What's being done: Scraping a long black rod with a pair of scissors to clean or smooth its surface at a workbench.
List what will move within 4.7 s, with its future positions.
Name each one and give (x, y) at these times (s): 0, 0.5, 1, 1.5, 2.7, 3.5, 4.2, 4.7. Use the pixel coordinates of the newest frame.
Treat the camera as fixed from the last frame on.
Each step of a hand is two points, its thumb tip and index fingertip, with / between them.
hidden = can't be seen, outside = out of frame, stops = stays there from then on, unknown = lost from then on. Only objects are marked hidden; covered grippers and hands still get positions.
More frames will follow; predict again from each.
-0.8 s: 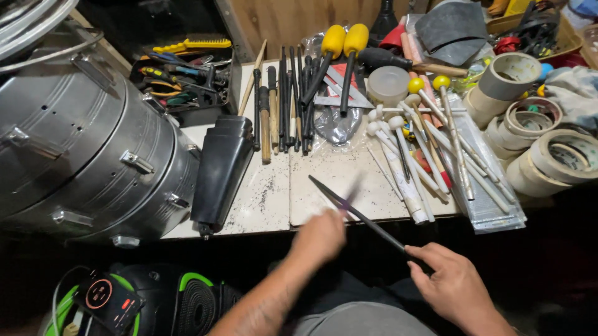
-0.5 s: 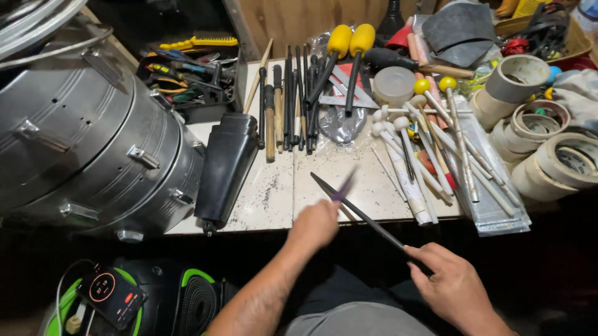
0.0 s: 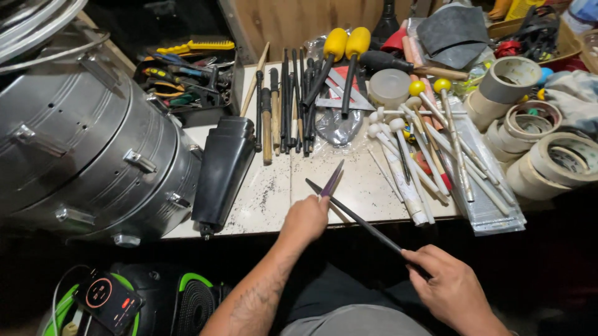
purple scissors: (327, 190) (325, 190) (326, 193) (347, 210) (365, 224) (333, 197) (346, 207) (335, 196)
left hand: (330, 196)/(324, 213) (326, 195)/(323, 213) (325, 195)/(320, 211) (347, 218)/(339, 235) (363, 235)/(351, 247) (332, 204)/(326, 218) (344, 214)/(335, 228) (336, 204)/(329, 217)

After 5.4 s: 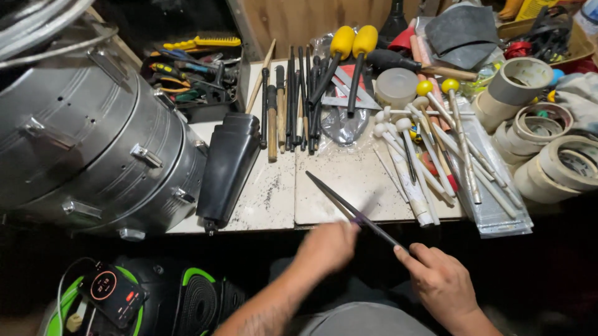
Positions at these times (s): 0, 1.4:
left hand: (357, 225)/(346, 244) (348, 236)/(342, 248)
right hand: (419, 268)/(398, 249) (406, 266)/(392, 246)

